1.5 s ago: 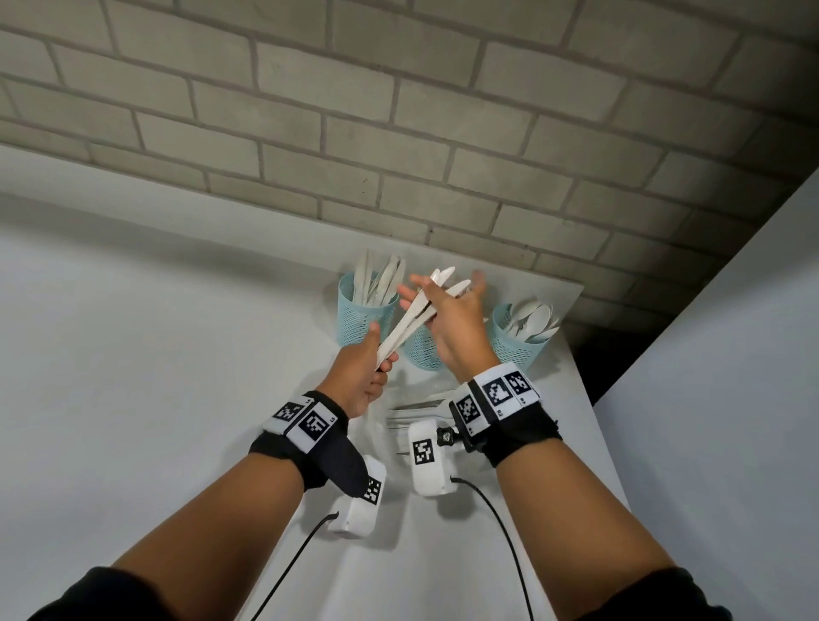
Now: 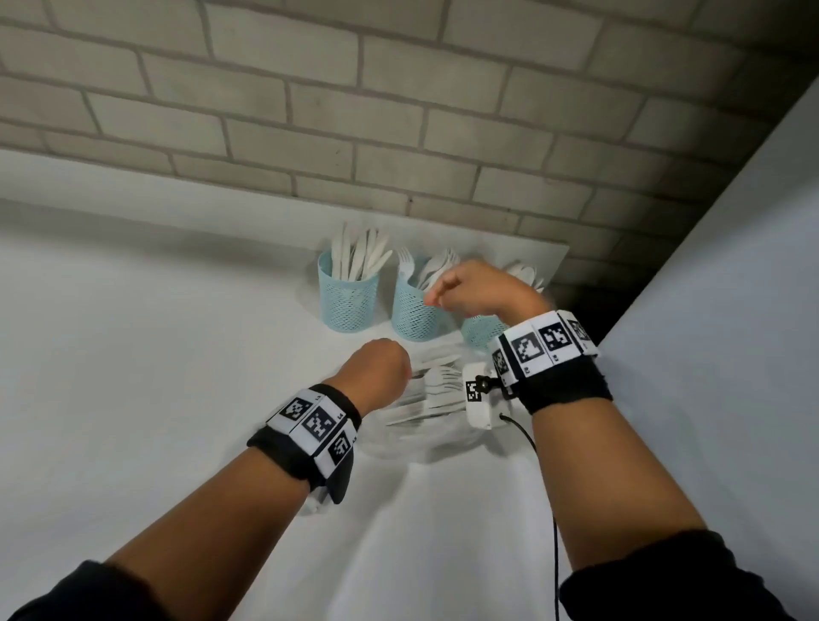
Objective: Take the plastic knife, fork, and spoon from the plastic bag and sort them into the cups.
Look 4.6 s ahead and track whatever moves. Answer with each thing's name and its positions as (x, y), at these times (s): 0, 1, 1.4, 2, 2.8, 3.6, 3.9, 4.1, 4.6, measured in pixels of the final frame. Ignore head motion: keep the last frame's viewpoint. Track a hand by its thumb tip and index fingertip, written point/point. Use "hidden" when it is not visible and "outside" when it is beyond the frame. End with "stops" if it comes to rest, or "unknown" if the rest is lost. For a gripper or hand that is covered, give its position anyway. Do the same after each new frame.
clear plastic bag of cutlery: (425, 412) (436, 408) (435, 408) (408, 410) stops
bunch of white plastic forks: hidden hidden hidden (425, 311) (398, 340) (383, 327) (367, 314) (355, 320) (337, 307)
bunch of white plastic knives: hidden hidden hidden hidden (415, 355) (407, 342) (397, 327) (405, 296) (377, 231)
left hand: (400, 367)/(405, 371) (418, 385)/(405, 359) (414, 377)/(406, 365) (422, 324)/(428, 340) (419, 339)/(431, 336) (410, 328)/(418, 330) (389, 308)/(401, 314) (378, 307)/(392, 318) (344, 282)/(364, 299)
right hand: (441, 299)/(424, 304) (471, 373)/(454, 351) (470, 362)/(455, 349) (480, 335)/(467, 327) (423, 315)/(411, 305) (410, 304)/(405, 303) (401, 286)/(395, 280) (416, 255)/(411, 252) (392, 201)/(392, 193)

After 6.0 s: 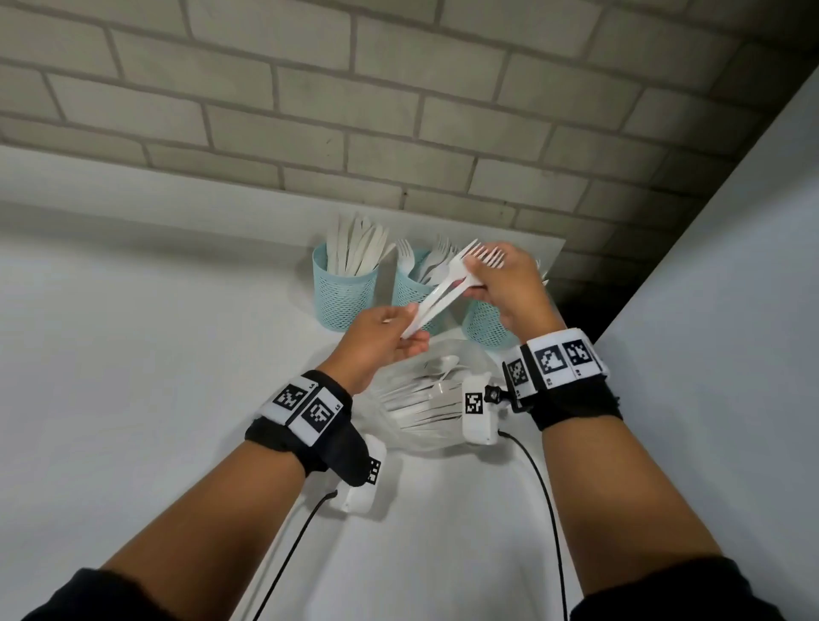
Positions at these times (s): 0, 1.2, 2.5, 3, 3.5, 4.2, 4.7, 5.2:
clear plastic bag of cutlery: (420, 403) (420, 403) (447, 423) (449, 420) (443, 424) (439, 416) stops
bunch of white plastic forks: hidden hidden hidden hidden (447, 359) (430, 329) (438, 316) (445, 317)
white plastic spoon: hidden hidden hidden hidden hidden (418, 330) (417, 312) (398, 318)
left hand: (416, 304)/(420, 312) (402, 353)/(411, 346) (436, 395)/(418, 375) (434, 385)/(424, 370) (444, 368)/(425, 370) (436, 352)/(438, 359) (447, 318)/(454, 318) (429, 311)/(442, 319)
right hand: (468, 257)/(470, 249) (461, 263)/(455, 266) (470, 358)/(463, 354) (477, 350)/(470, 346) (473, 362)/(470, 350) (464, 354)/(459, 359) (474, 278)/(455, 284) (458, 269)/(443, 277)

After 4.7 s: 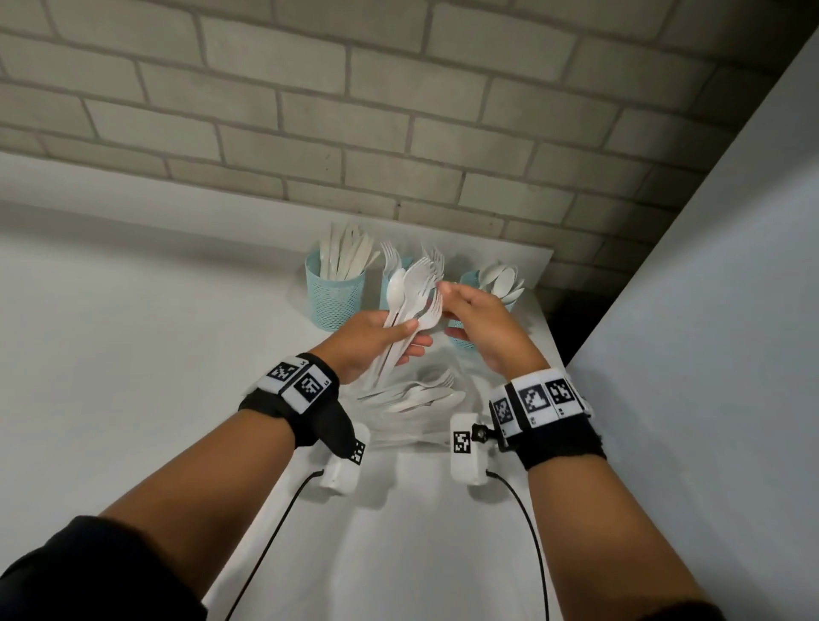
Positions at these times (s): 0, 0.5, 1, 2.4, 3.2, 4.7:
bunch of white plastic forks: (409, 318) (419, 319) (461, 230) hidden hidden hidden
white plastic spoon: (390, 314) (374, 318) (366, 304) (368, 302) (436, 276) hidden
left hand: (417, 320)/(425, 320) (402, 313)/(416, 321) (384, 290)/(396, 306) (367, 284)/(396, 301) (407, 308)/(403, 337) (409, 390)/(408, 370)
right hand: (442, 284)/(427, 289) (432, 275)/(418, 283) (489, 212)/(488, 201) (416, 246)/(412, 245) (458, 230)/(455, 228) (440, 353)/(444, 378)

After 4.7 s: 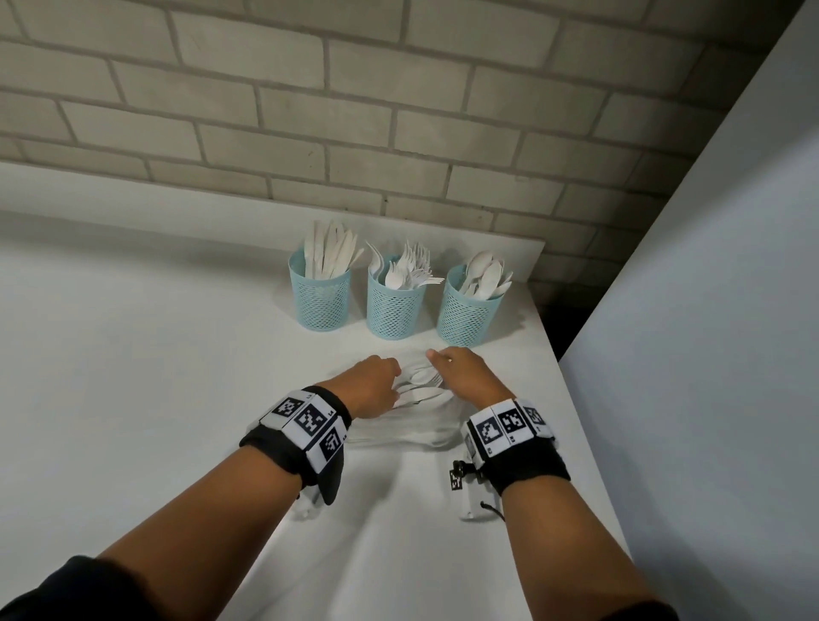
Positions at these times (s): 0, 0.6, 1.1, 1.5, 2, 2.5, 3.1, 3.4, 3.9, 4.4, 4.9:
bunch of white plastic spoons: hidden hidden (417, 364) (411, 348) (405, 325) (413, 335) (417, 325) (462, 284) (505, 258) hidden hidden
bunch of white plastic forks: hidden hidden hidden hidden (391, 340) (386, 336) (390, 327) (387, 317) (389, 309) (395, 313) (383, 328)
left hand: (396, 389)/(395, 369) (415, 398)/(386, 398) (417, 399)/(390, 389) (409, 369)/(402, 384) (412, 328)/(427, 334) (412, 325)/(427, 333) (417, 311)/(430, 324) (401, 296)/(422, 308) (399, 288)/(422, 299) (407, 293)/(427, 296) (341, 257)/(419, 307)
right hand: (427, 350)/(432, 376) (436, 354)/(426, 372) (446, 349)/(433, 364) (447, 353)/(437, 367) (441, 279)/(428, 287) (437, 288)/(420, 294) (437, 282)/(424, 283) (492, 266)/(492, 247) (534, 242)/(546, 221) (456, 236)/(457, 215) (384, 263)/(384, 269)

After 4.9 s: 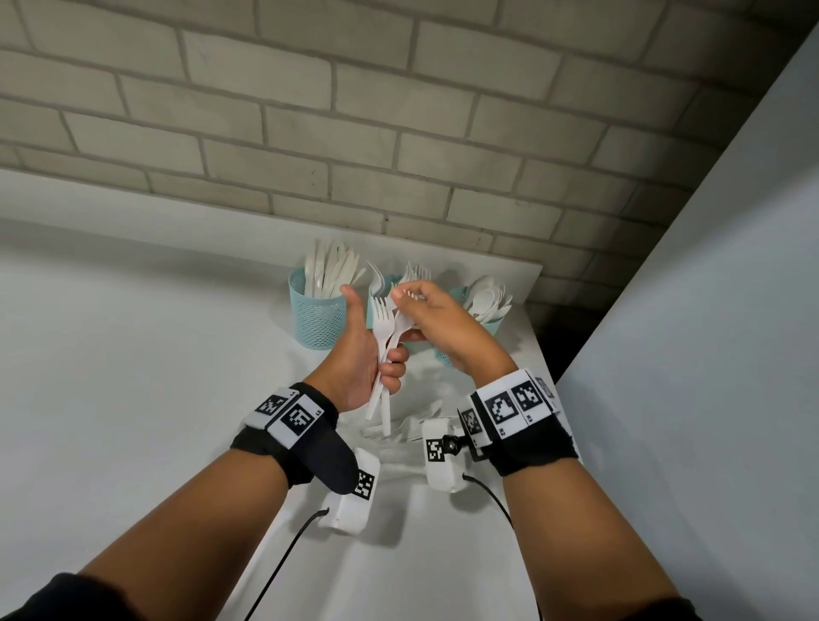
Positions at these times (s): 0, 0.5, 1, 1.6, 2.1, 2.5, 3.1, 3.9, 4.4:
clear plastic bag of cutlery: (403, 442) (403, 442) (403, 442) (403, 442) (403, 442) (403, 442) (422, 442) (427, 448) (423, 463)
bunch of white plastic forks: (385, 352) (385, 365) (406, 330) (412, 302) (403, 277) hidden hidden hidden hidden
left hand: (346, 280)/(422, 332) (371, 294)/(410, 354) (390, 327)/(404, 366) (366, 312)/(390, 348) (345, 412)/(360, 410) (345, 411)/(367, 396) (411, 454)/(399, 424) (423, 481)/(407, 436) (409, 461)/(400, 442)
right hand: (388, 287)/(387, 293) (390, 322)/(393, 316) (420, 306)/(417, 286) (433, 264)/(429, 265) (428, 239)/(423, 237) (415, 285)/(431, 261) (450, 406)/(457, 396) (465, 411)/(455, 420) (458, 409)/(449, 424)

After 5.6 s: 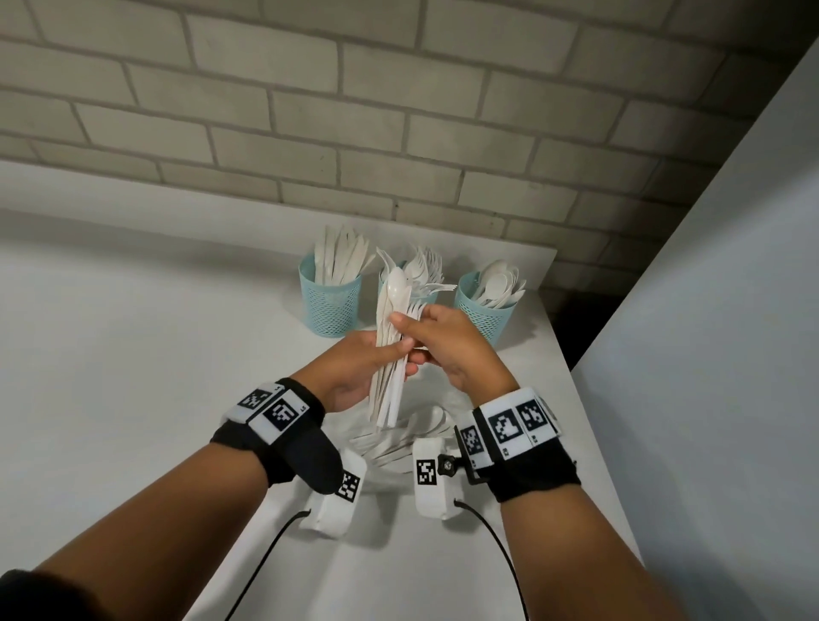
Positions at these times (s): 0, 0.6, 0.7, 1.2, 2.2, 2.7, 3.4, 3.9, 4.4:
bunch of white plastic knives: (389, 352) (388, 348) (388, 347) (395, 344) (378, 336) (366, 334) (351, 341) (353, 334) (345, 335)
white plastic spoon: (398, 305) (399, 305) (403, 307) (432, 305) hidden hidden hidden hidden hidden
bunch of white plastic forks: hidden (409, 360) (408, 359) (413, 361) (397, 335) (389, 343) (420, 253) (411, 261) hidden
left hand: (413, 341)/(425, 340) (414, 341)/(422, 338) (416, 345)/(421, 340) (418, 350)/(427, 354) (398, 329)/(408, 334) (393, 327)/(397, 335) (355, 302)/(376, 313) (363, 315)/(379, 308) (357, 310)/(367, 304)
right hand: (392, 315)/(396, 324) (411, 304)/(421, 301) (411, 290)/(439, 280) (429, 276)/(420, 289) (488, 266)/(479, 258) (402, 304)/(406, 291) (444, 216)/(444, 205) (418, 232)/(413, 228) (369, 255)/(375, 237)

